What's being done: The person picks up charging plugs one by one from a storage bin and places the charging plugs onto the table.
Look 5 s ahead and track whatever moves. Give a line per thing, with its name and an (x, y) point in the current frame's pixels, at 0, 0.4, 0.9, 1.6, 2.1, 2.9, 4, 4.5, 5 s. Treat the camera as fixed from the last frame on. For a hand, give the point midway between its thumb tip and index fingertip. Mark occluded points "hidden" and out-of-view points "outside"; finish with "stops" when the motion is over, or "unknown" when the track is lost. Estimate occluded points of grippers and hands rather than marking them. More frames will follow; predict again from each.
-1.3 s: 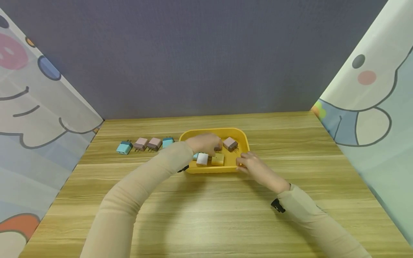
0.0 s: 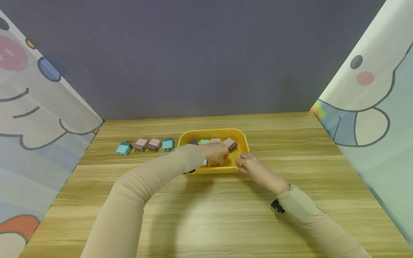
yellow charging plug: (219, 161) (219, 161) (218, 160) (217, 158) (213, 156) (205, 153) (189, 152) (180, 152) (171, 150)
left hand: (222, 163) (222, 163) (224, 162) (221, 161) (217, 158) (210, 154) (189, 151) (181, 151) (170, 149)

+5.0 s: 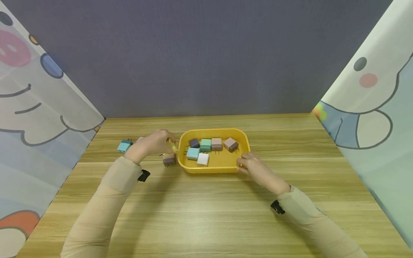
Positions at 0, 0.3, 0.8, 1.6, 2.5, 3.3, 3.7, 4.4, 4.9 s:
yellow charging plug: (172, 149) (166, 149) (157, 151) (154, 157) stops
left hand: (171, 148) (165, 149) (157, 152) (154, 154) (151, 157) (150, 158) (149, 158) (155, 154) (160, 150)

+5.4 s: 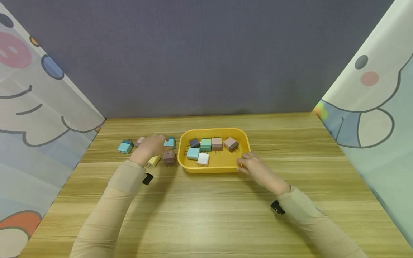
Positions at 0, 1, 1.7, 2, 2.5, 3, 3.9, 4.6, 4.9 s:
left hand: (167, 146) (184, 146) (192, 153) (195, 154) (198, 155) (198, 156) (197, 156) stops

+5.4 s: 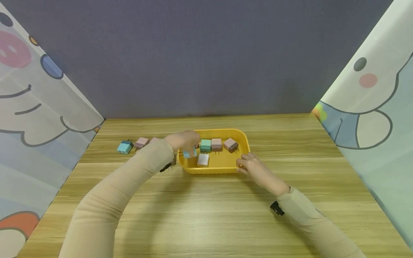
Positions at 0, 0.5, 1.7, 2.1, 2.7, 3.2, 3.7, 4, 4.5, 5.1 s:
light blue charging plug: (190, 153) (187, 152) (174, 151) (168, 152) (156, 153) (146, 155) (138, 157) (136, 159) stops
left hand: (193, 153) (187, 149) (173, 151) (169, 150) (158, 152) (146, 153) (137, 156) (134, 157) (132, 159) (131, 161)

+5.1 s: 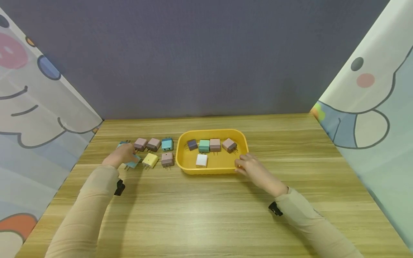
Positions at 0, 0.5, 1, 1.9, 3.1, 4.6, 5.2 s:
left hand: (129, 162) (130, 160) (132, 161) (134, 158) (158, 143) (215, 139) (228, 141)

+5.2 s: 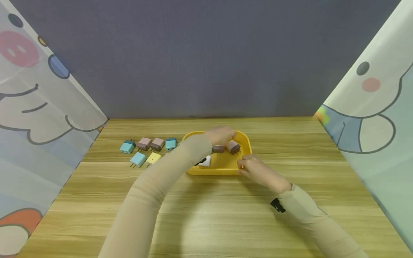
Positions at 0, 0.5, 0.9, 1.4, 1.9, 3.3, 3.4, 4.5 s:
pink charging plug: (233, 147) (233, 147) (236, 148) (236, 148) (235, 149) (234, 145) (234, 145) (221, 145)
left hand: (231, 142) (238, 146) (237, 149) (236, 151) (236, 151) (232, 148) (231, 148) (216, 145)

